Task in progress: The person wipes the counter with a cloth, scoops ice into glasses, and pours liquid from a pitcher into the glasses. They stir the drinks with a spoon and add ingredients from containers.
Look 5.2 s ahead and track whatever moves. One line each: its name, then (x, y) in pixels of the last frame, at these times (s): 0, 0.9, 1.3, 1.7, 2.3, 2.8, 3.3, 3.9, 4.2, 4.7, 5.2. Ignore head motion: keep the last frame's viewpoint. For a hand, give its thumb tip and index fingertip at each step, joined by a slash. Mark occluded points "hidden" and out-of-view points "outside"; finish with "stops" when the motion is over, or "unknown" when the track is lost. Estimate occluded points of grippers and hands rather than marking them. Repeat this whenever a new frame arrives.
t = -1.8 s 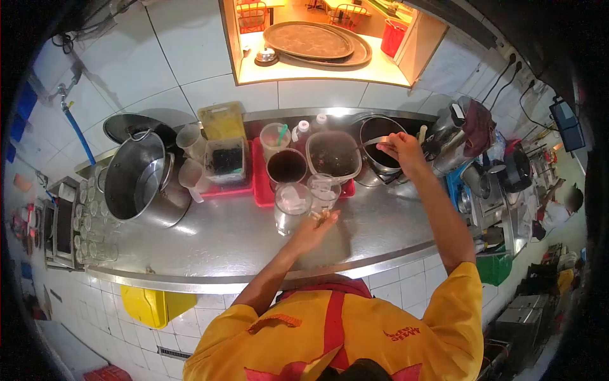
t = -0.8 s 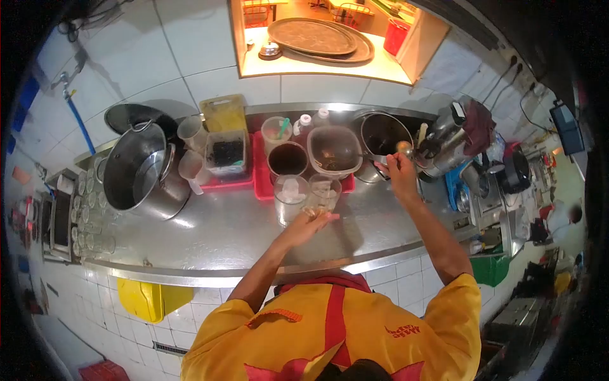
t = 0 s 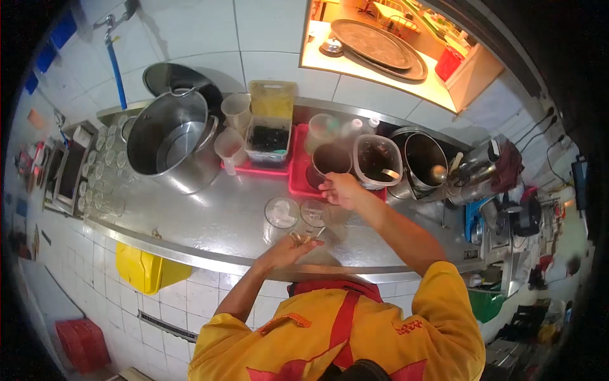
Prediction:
glass mug with ice and red syrup: (282, 217) (315, 193) (319, 191) (324, 193) (303, 205) (299, 211) stops
glass mug with ice and yellow drink: (313, 217) (344, 203) (348, 202) (352, 204) (332, 207) (329, 207) (323, 213) stops
small steel syrup ladle: (327, 177) (366, 159) (372, 159) (358, 191) (350, 175) (332, 171) (349, 171) (328, 227) (356, 183) hidden hidden
left hand: (316, 244)/(322, 245) (341, 224)/(344, 234) (344, 223)/(346, 233) (349, 222)/(351, 233) (329, 232)/(331, 234) (327, 232)/(320, 232) (281, 278)/(278, 273) outside/(305, 380) outside outside outside
right hand: (327, 174)/(325, 185) (390, 153)/(394, 167) (401, 151)/(411, 168) (384, 227)/(397, 229) (388, 173)/(392, 189) (362, 162)/(369, 175) (383, 152)/(391, 168) (363, 240)/(366, 234) (379, 174)/(377, 186) (247, 323)/(244, 314) (220, 364)/(218, 353)

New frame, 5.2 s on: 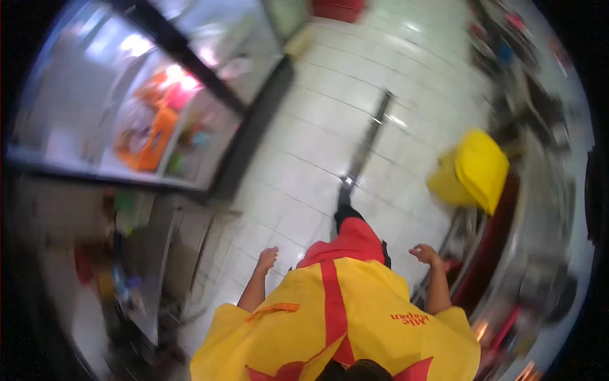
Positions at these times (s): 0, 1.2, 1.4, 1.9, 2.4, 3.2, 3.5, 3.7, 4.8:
glass fridge door: (228, 43) outside outside outside outside outside hidden hidden hidden
plastic pitcher of orange juice: hidden (222, 80) (222, 80) (222, 87) (225, 82) (260, 102) (323, 149) (373, 181) outside
yellow citrus juicer lid: hidden hidden hidden hidden (226, 84) (263, 102) (327, 149) (385, 197) outside
left hand: (274, 249)/(275, 252) (235, 90)/(240, 95) (228, 78)/(232, 83) (225, 81)/(229, 86) (231, 83)/(237, 88) (270, 108)/(268, 113) (339, 153)/(334, 155) (371, 187)/(365, 188) outside
right hand: (407, 251)/(413, 248) (221, 14)/(221, 16) outside outside outside (258, 13)/outside (310, 133)/(324, 105) (368, 208)/(400, 184) outside

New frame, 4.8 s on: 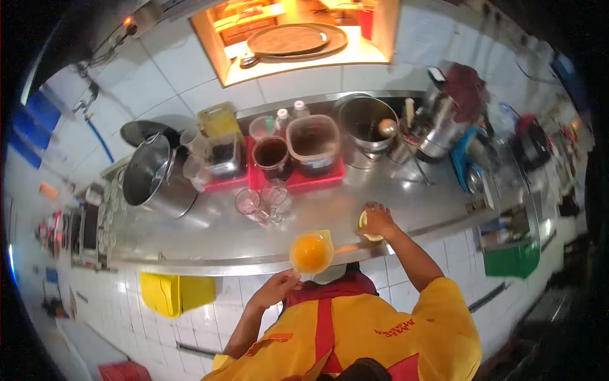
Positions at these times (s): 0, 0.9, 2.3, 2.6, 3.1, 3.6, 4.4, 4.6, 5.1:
plastic pitcher of orange juice: (311, 252) (301, 226) (302, 224) (302, 225) (301, 227) (266, 232) (250, 211) stops
steel measuring ladle with flat handle: hidden hidden hidden hidden hidden (305, 151) (271, 172) stops
left hand: (296, 276)/(301, 277) (292, 248)/(297, 252) (294, 245)/(297, 249) (293, 247)/(294, 254) (291, 248)/(291, 241) (250, 242)/(250, 235) (246, 200)/(235, 211) (249, 197)/(234, 206) (248, 195)/(236, 206)
right hand: (361, 230)/(366, 207) (403, 122)/(409, 124) (413, 148)/(411, 138) (413, 149)/(410, 140) (428, 131)/(428, 126) (312, 140)/(310, 138) (269, 161)/(272, 160) (270, 160)/(273, 158) (272, 158)/(278, 159)

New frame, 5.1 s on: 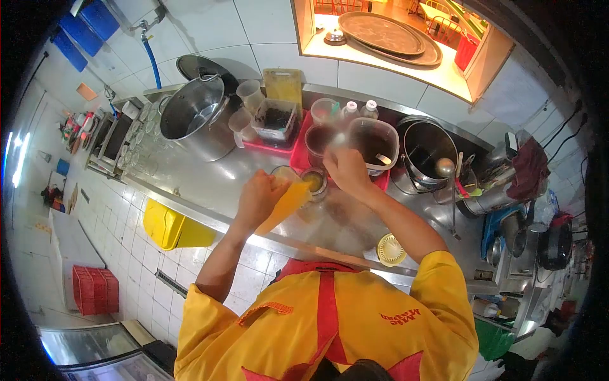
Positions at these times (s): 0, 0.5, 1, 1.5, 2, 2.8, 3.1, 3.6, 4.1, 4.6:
plastic pitcher of orange juice: (285, 201) (284, 200) (286, 200) (288, 199) (286, 199) (289, 197) (286, 199) (310, 222) (350, 237) (327, 252)
steel measuring ladle with flat handle: (322, 167) (323, 185) (320, 173) (323, 168) (322, 177) (324, 164) (326, 191) (471, 213) (469, 204) hidden
left hand: (288, 182)/(271, 186) (289, 184)/(270, 186) (292, 183)/(273, 185) (293, 181)/(274, 182) (293, 182)/(273, 183) (294, 180)/(274, 182) (281, 190)/(267, 196) (287, 229)/(289, 239) (329, 245)/(329, 253) (306, 264)/(309, 266)
right hand: (326, 155)/(332, 157) (330, 186)/(329, 180) (326, 165)/(330, 164) (329, 156)/(335, 158) (328, 175)/(330, 170) (326, 159)/(330, 159) (340, 201)/(337, 192) (473, 212)/(467, 205) (471, 204)/(474, 193) (440, 243)/(456, 223)

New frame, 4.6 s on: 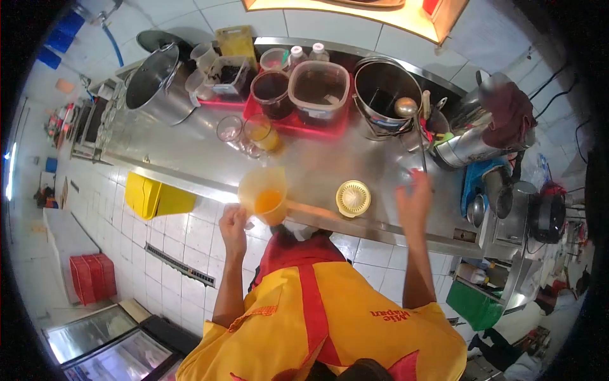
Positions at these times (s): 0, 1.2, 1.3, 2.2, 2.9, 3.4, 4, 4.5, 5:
glass fridge door: hidden (122, 375) (122, 375) outside (97, 345) (95, 332) (80, 347) (82, 347) hidden
plastic pitcher of orange juice: (265, 195) (164, 337) (159, 343) (157, 371) (152, 362) (157, 367) (168, 365) hidden hidden
yellow citrus juicer lid: (353, 198) (158, 334) (153, 341) (161, 369) (155, 361) (161, 367) (172, 365) hidden hidden
left hand: (242, 208)/(247, 211) (167, 344)/(168, 342) (162, 349)/(163, 347) (163, 376)/(162, 373) (154, 364)/(154, 361) (156, 367)/(158, 366) (165, 362)/(168, 362) (151, 320)/(154, 321) (152, 255)/(155, 253)
right hand: (398, 188)/(416, 165) (156, 344)/(147, 329) (151, 350)/(142, 337) outside (86, 337)/(88, 336) (79, 328)/(83, 328) (89, 347)/(91, 346) (119, 341)/(118, 335) (129, 302)/(132, 290)

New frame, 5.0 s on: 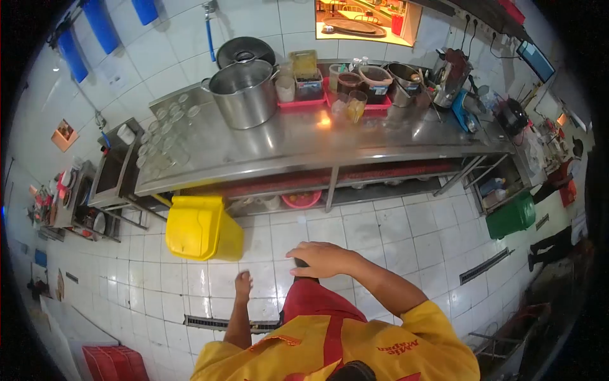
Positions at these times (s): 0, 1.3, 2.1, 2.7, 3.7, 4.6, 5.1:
translucent plastic measuring jug: (285, 89) (305, 39) (273, 56) (286, 30) (382, 25) (382, 33) (383, 34)
left hand: (246, 271)/(248, 271) (286, 89)/(286, 95) (248, 94)/(246, 96) (247, 54)/(250, 59) (331, 77)/(325, 85) (331, 75)/(324, 80) (331, 71)/(325, 80)
right hand: (294, 272)/(290, 256) (372, 78)/(365, 77) (384, 79)/(380, 78) (391, 78)/(384, 75) (404, 82)/(397, 81) stops

